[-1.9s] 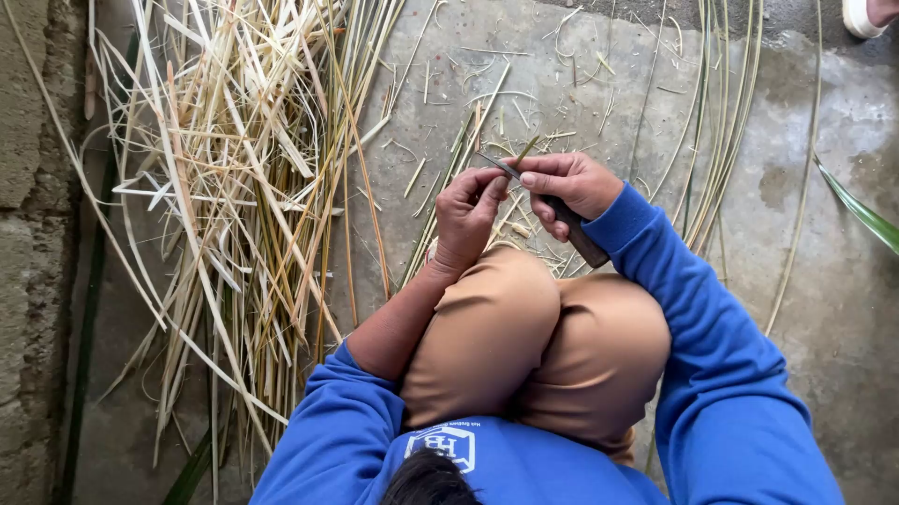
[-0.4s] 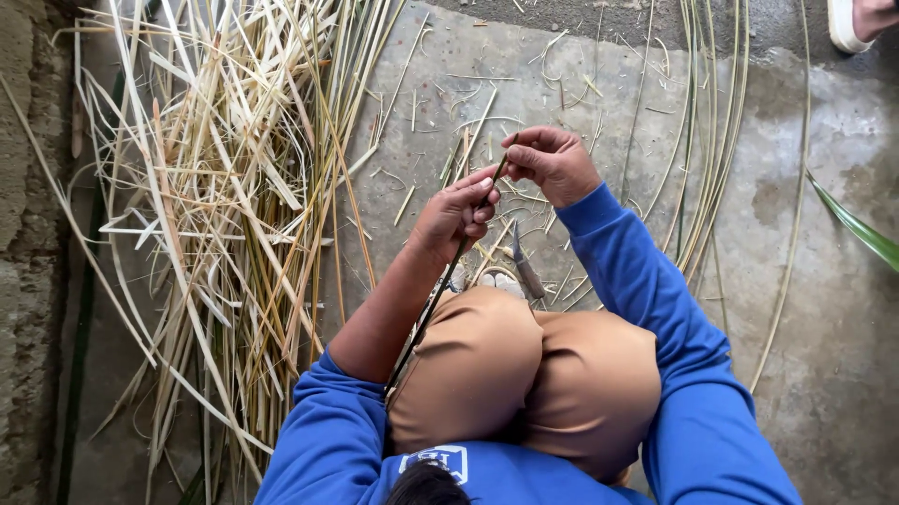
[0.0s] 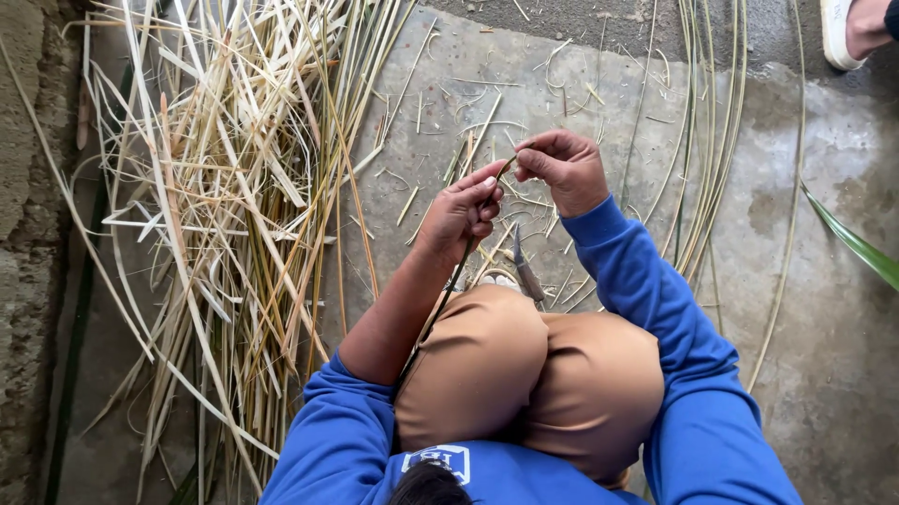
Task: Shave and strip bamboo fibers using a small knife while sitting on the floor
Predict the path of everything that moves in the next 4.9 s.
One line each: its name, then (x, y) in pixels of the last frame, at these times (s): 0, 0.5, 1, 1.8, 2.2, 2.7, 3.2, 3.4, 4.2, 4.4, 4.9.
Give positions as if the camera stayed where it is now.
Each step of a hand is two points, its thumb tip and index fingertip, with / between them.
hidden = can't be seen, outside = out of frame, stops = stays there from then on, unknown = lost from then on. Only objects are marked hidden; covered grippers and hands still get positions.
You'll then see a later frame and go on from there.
green bamboo strip: (471, 238) (464, 232) (472, 215) (485, 196) (496, 187) (502, 179) (506, 189) (527, 154) (531, 168) (548, 144) (543, 156)
pale inner bamboo strip: hidden hidden hidden hidden hidden hidden (499, 138) (535, 91) (499, 105) (543, 83) (480, 78)
left hand: (489, 180)/(498, 161) (480, 171)/(496, 160) (488, 129)/(485, 173) (458, 132)/(466, 165) (459, 107)/(472, 140) (493, 107)/(499, 147) (495, 85)/(510, 119) (519, 104)/(527, 140) (497, 73)/(512, 100) (528, 100)/(534, 131) (481, 82)/(490, 107)
right hand: (520, 155)/(524, 145) (511, 185)/(518, 178) (509, 185)/(510, 180) (507, 179)/(509, 171) (491, 201)/(498, 187) (506, 189)/(512, 173) (497, 208)/(497, 195) (521, 170)/(526, 161) (499, 202)/(503, 190) (521, 170)/(530, 159) (498, 201)/(504, 184)

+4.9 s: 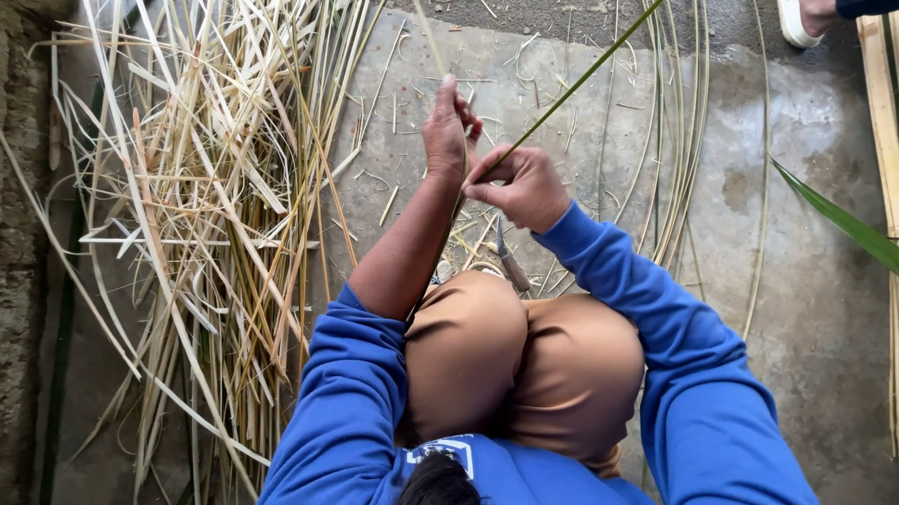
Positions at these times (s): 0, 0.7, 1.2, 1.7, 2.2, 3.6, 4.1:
green bamboo strip: (511, 149) (511, 132) (506, 145) (512, 131) (510, 150) (518, 106) (510, 109)
pale inner bamboo strip: (445, 77) (468, 83) (478, 92) (466, 77) (475, 92) (499, 73) (470, 74)
left hand: (447, 81)/(458, 105) (463, 92)/(474, 112) (461, 77)/(483, 108) (459, 82)/(468, 110) (466, 79)/(479, 107) (479, 90)/(489, 119) (460, 84)/(472, 108)
right hand: (471, 195)/(475, 178) (482, 169)/(488, 156) (470, 192)/(474, 177) (476, 175)/(482, 161) (468, 195)/(471, 186) (483, 149)/(490, 133) (476, 154)/(482, 138)

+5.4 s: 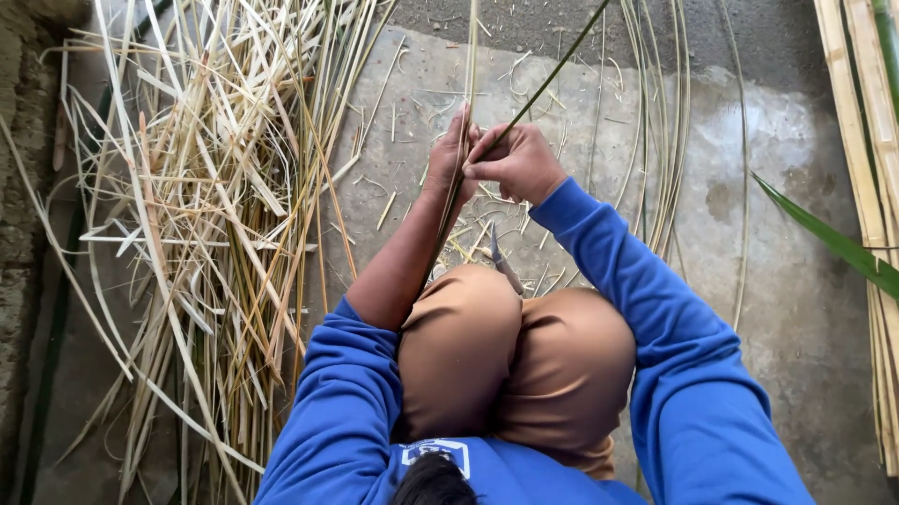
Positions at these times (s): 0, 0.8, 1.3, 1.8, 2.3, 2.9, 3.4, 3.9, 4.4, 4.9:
green bamboo strip: (506, 130) (512, 125) (505, 121) (487, 141) (499, 119) (480, 133) (497, 118) (489, 136) (493, 121) (485, 135)
pale inner bamboo strip: (469, 91) (487, 93) (465, 85) (432, 83) (451, 85) (432, 84) (449, 92) (438, 87) (452, 92) (435, 87)
left hand: (458, 108)/(468, 140) (468, 110)/(481, 144) (456, 98)/(469, 124) (425, 81)/(442, 103) (447, 100)/(461, 119) (429, 88)/(445, 109) (445, 110)/(456, 136) (434, 96)/(450, 117) (445, 108)/(458, 131) (433, 94)/(446, 115)
right hand: (468, 171)/(474, 157) (476, 158)/(484, 145) (468, 159)/(480, 144) (456, 195)/(459, 183) (471, 157)/(478, 145) (454, 191)/(457, 181) (466, 163)/(475, 146) (458, 196)/(465, 178) (462, 167)/(468, 152) (453, 194)/(457, 178)

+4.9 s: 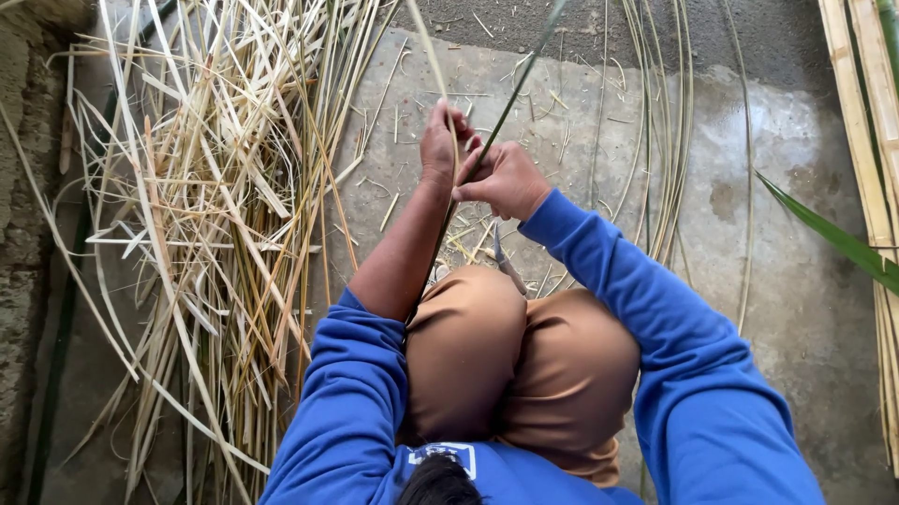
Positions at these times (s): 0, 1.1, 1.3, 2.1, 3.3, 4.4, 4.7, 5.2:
green bamboo strip: (490, 139) (500, 137) (513, 118) (505, 138) (512, 130) (497, 141) (498, 137) (501, 133)
pale inner bamboo strip: (442, 91) (470, 91) (468, 89) (469, 88) (485, 98) (448, 90) (439, 83) (462, 88)
left hand: (440, 98)/(452, 119) (457, 86)/(474, 110) (456, 105)/(474, 121) (456, 91)/(476, 105) (468, 127)/(484, 148) (450, 115)/(458, 128) (447, 106)/(448, 117) (449, 132)/(460, 149)
right hand: (458, 197)/(463, 181) (464, 190)/(465, 181) (472, 161)/(479, 146) (466, 188)/(473, 171) (474, 181)/(480, 164) (464, 202)/(469, 186) (462, 208)/(463, 194) (467, 170)/(464, 165)

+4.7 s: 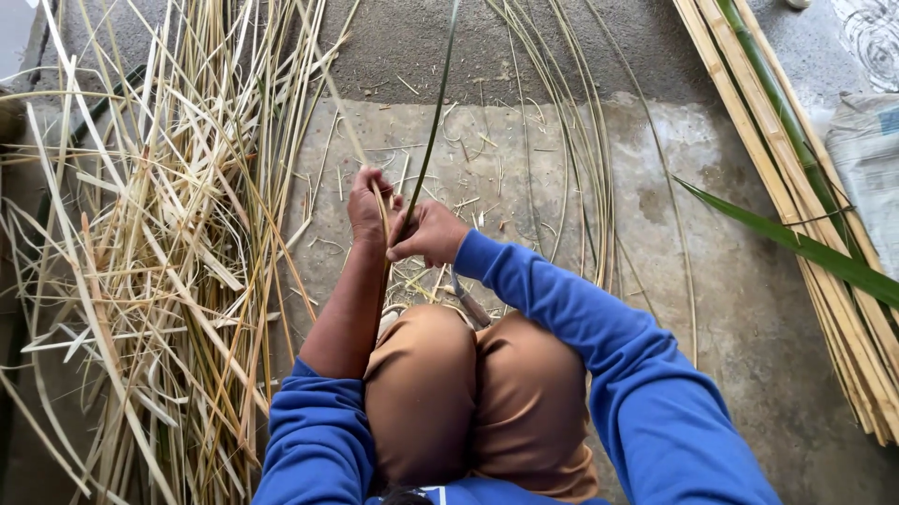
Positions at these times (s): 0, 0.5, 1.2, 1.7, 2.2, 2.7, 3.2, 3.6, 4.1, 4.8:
green bamboo strip: (419, 187) (420, 182) (445, 211) (416, 176) (439, 184) (443, 185) (444, 181) (420, 192) (407, 192) (389, 194)
pale inner bamboo strip: (357, 147) (378, 149) (339, 189) (373, 174) (353, 196) (338, 193) (358, 202) (336, 212) (323, 215) (333, 216)
left hand: (368, 166)/(371, 176) (374, 189)/(387, 203) (338, 199)/(351, 206) (363, 190)/(384, 195) (360, 216)/(371, 221) (347, 206)/(359, 211) (368, 235)/(378, 246) (348, 235)/(358, 243) (332, 237)/(347, 246) (335, 246)/(358, 243)
right hand: (395, 257)/(393, 244) (394, 222)/(391, 217) (399, 252)/(383, 255) (393, 209)/(383, 199) (399, 213)/(395, 211) (395, 223)/(398, 215) (392, 224)/(392, 218) (394, 240)/(390, 228) (386, 230)/(386, 242) (385, 233)/(392, 252)

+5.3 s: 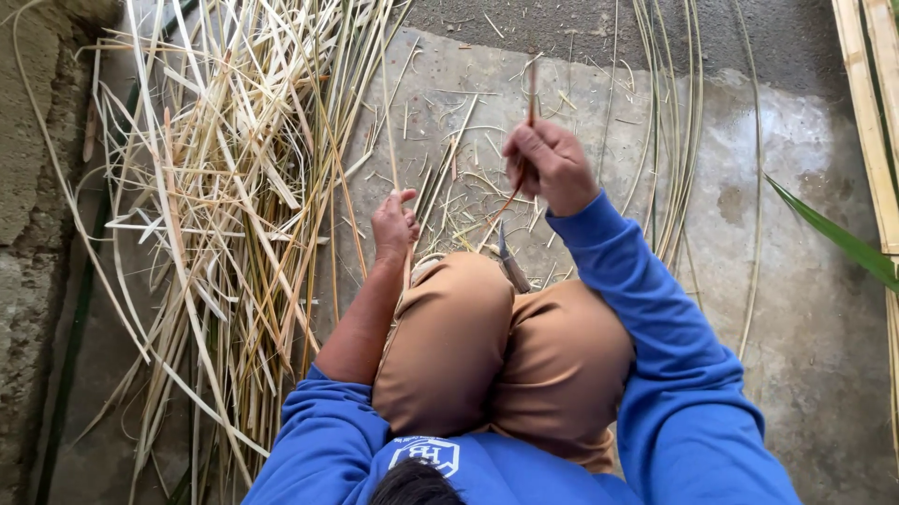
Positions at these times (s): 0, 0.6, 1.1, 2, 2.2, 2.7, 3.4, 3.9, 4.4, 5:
small knife with brown handle: (508, 261) (508, 261) (508, 261) (508, 261) (508, 261) (508, 261) (514, 244) (521, 223) (519, 223) (535, 222)
green bamboo strip: (531, 112) (626, 149) (686, 160) (665, 182) (670, 185) (669, 196) hidden hidden hidden hidden
pale inner bamboo strip: (392, 154) (331, 215) (333, 221) (336, 223) (336, 223) hidden hidden hidden hidden hidden
left hand: (390, 192)/(410, 194) (325, 263)/(326, 270) (326, 270)/(327, 272) (345, 278)/(342, 269) (348, 279)/(345, 271) (362, 284)/(356, 274) (398, 279)/(392, 271) (316, 282)/(317, 281) (411, 250)/(399, 243) (403, 252)/(401, 250)
right hand: (523, 126)/(507, 150) (609, 217)/(595, 234) (664, 204)/(657, 204) (646, 259)/(645, 261) (646, 266)/(652, 257) (647, 273)/(663, 266) (525, 266)/(528, 260) (523, 253)/(526, 248) (517, 250)/(521, 236) (525, 253)/(532, 245)

